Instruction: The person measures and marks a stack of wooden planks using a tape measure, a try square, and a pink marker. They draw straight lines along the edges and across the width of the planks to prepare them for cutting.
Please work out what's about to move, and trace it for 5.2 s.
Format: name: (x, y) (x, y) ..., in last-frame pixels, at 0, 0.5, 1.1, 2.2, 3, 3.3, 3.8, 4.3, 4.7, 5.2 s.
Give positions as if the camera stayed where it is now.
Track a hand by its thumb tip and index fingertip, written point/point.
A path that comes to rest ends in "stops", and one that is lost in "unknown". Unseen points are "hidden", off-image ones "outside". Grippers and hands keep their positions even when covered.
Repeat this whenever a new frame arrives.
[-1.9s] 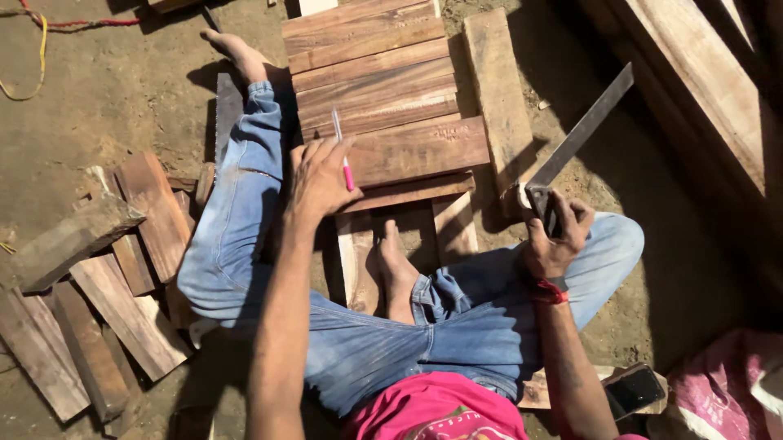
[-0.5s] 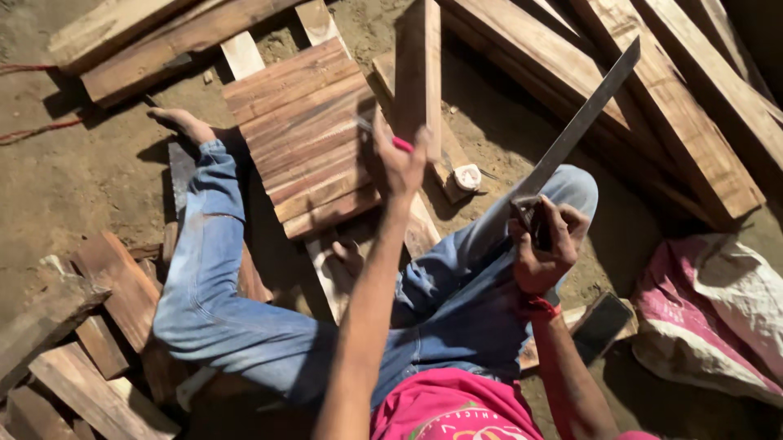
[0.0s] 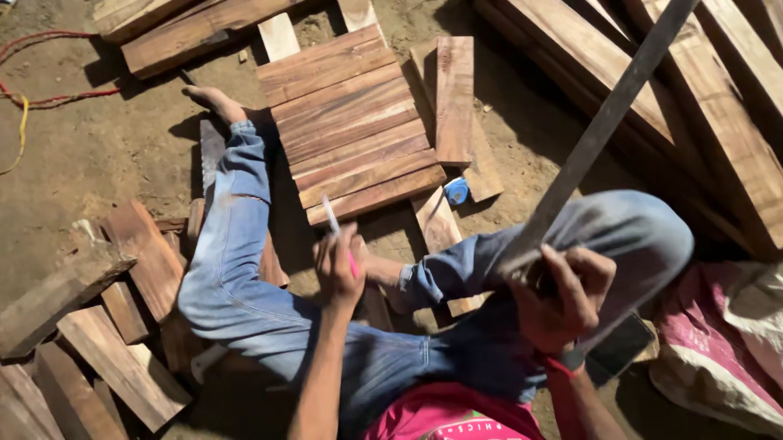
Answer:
metal try square: (599, 132) (436, 130) (445, 132) (344, 140) stops
pink-capped marker pen: (341, 238) (300, 256) (299, 236) (292, 207) (292, 209) (300, 180) (324, 207) (325, 190) (317, 161) (314, 191)
short orange-brown wooden plank: (377, 197) (377, 197) (374, 210) (374, 164) stops
left hand: (356, 241)/(352, 228) (327, 250)/(314, 239) (327, 220)/(305, 216) (318, 203)/(302, 191) (315, 203)/(300, 191) (306, 179)/(298, 162) (330, 193)/(332, 183) (332, 179)/(333, 172) (323, 151)/(323, 144) (326, 181)/(327, 181)
right hand: (514, 275)/(548, 251) (440, 223)/(449, 196) (446, 202)/(453, 176) (384, 202)/(372, 176) (385, 205)/(371, 179) stops

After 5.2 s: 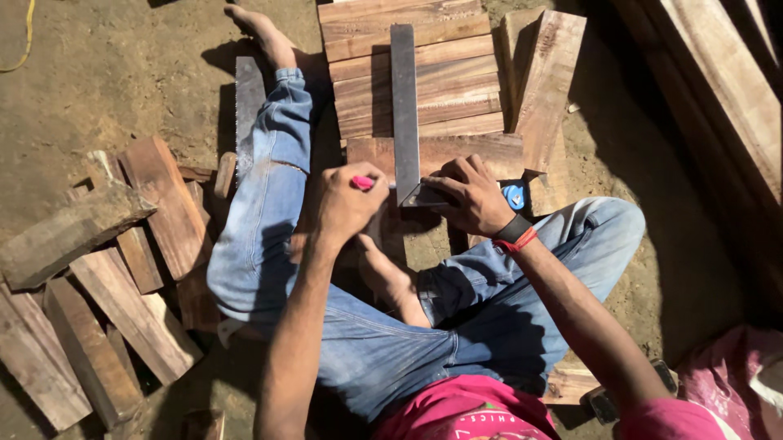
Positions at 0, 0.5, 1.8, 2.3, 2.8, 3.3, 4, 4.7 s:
metal try square: (405, 122) (404, 123) (471, 237) (414, 132) (436, 119) stops
pink-capped marker pen: (368, 183) (382, 130) (449, 295) (545, 204) (524, 183) (525, 187) (530, 187) (486, 154)
left hand: (384, 176)/(384, 174) (393, 132)/(385, 147) (463, 290)/(470, 255) (433, 244)/(420, 204) (421, 218)/(425, 186) (425, 216)/(432, 184) (425, 216)/(433, 184) (421, 212)/(431, 185)
right hand: (435, 206)/(426, 178) (436, 211)/(425, 180) (462, 301)/(473, 262) (530, 201)/(522, 193) (511, 181)/(510, 168) (511, 184)/(510, 172) (520, 182)/(517, 172) (467, 156)/(473, 138)

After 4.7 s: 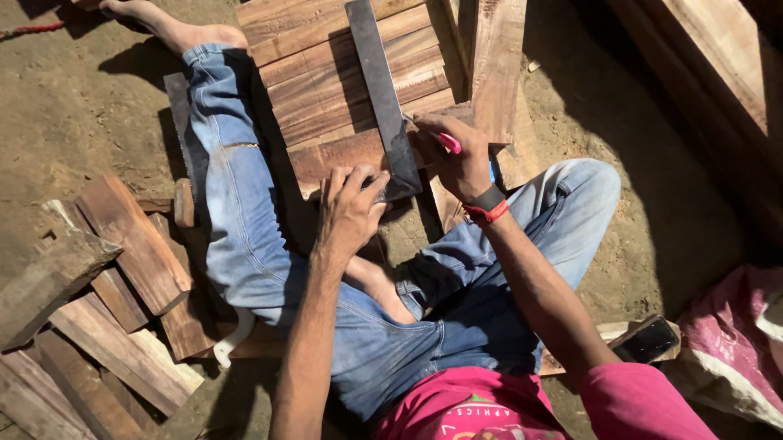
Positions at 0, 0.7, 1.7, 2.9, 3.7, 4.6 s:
metal try square: (384, 105) (384, 105) (385, 105) (239, 181) (409, 80) (414, 84)
pink-capped marker pen: (437, 136) (432, 85) (436, 66) (494, 64) (491, 115) (491, 116)
short orange-brown wooden plank: (380, 152) (380, 152) (380, 152) (393, 117) (391, 133) (392, 134)
left hand: (383, 206)/(388, 177) (380, 206)/(382, 182) (386, 207)/(384, 179) (317, 236)/(285, 225) (405, 186)/(407, 152) (408, 186)/(411, 151)
right hand: (417, 140)/(419, 121) (416, 108)/(424, 106) (418, 88)/(423, 81) (458, 128)/(481, 47) (474, 131)/(473, 111) (473, 134)/(474, 109)

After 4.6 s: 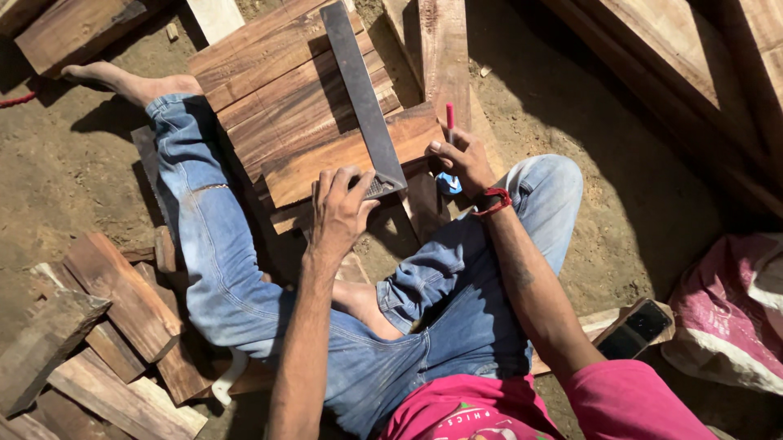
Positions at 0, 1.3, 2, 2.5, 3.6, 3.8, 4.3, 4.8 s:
metal try square: (365, 108) (364, 106) (364, 106) (365, 107) (367, 237) (374, 179) (382, 124) (331, 110)
pink-capped marker pen: (450, 125) (419, 123) (417, 133) (435, 144) (375, 233) (372, 238) (273, 269) (291, 265)
left hand: (375, 206)/(372, 172) (370, 203)/(372, 172) (364, 201)/(368, 178) (368, 202)/(370, 172) (398, 268)/(364, 238) (351, 262)/(341, 235) (245, 268)/(272, 254) (272, 257)/(293, 248)
right hand: (435, 145)/(435, 120) (400, 127)/(392, 105) (402, 139)/(391, 123) (413, 138)/(404, 124) (382, 281)/(371, 241) (374, 290)/(386, 270) (392, 225)/(396, 173) (385, 195)/(369, 165)

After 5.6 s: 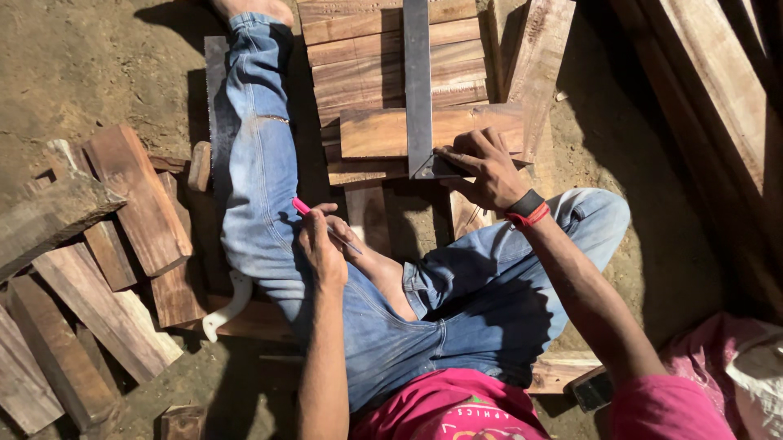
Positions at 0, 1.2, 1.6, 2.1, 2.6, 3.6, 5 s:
metal try square: (418, 92) (420, 89) (420, 88) (420, 89) (582, 114) (687, 134) (622, 168)
pink-capped marker pen: (325, 226) (384, 123) (380, 163) (382, 189) (334, 212) (464, 105) (449, 281)
short orange-brown wooden plank: (431, 132) (431, 132) (431, 132) (431, 132) (431, 132) (510, 106) (574, 73)
black smartphone: (596, 389) (596, 389) (596, 389) (596, 389) (596, 389) (596, 389) (516, 348)
left hand: (312, 213)/(332, 209) (396, 114)/(400, 101) (387, 160)/(398, 150) (390, 188)/(400, 178) (343, 210)/(341, 213) (495, 147)/(464, 112) (461, 288)/(467, 292)
right hand: (446, 182)/(439, 147) (445, 184)/(439, 154) (444, 184)/(437, 154) (445, 181)/(438, 151) (533, 203)/(554, 178) (644, 221)/(674, 197) (526, 376)/(540, 316)

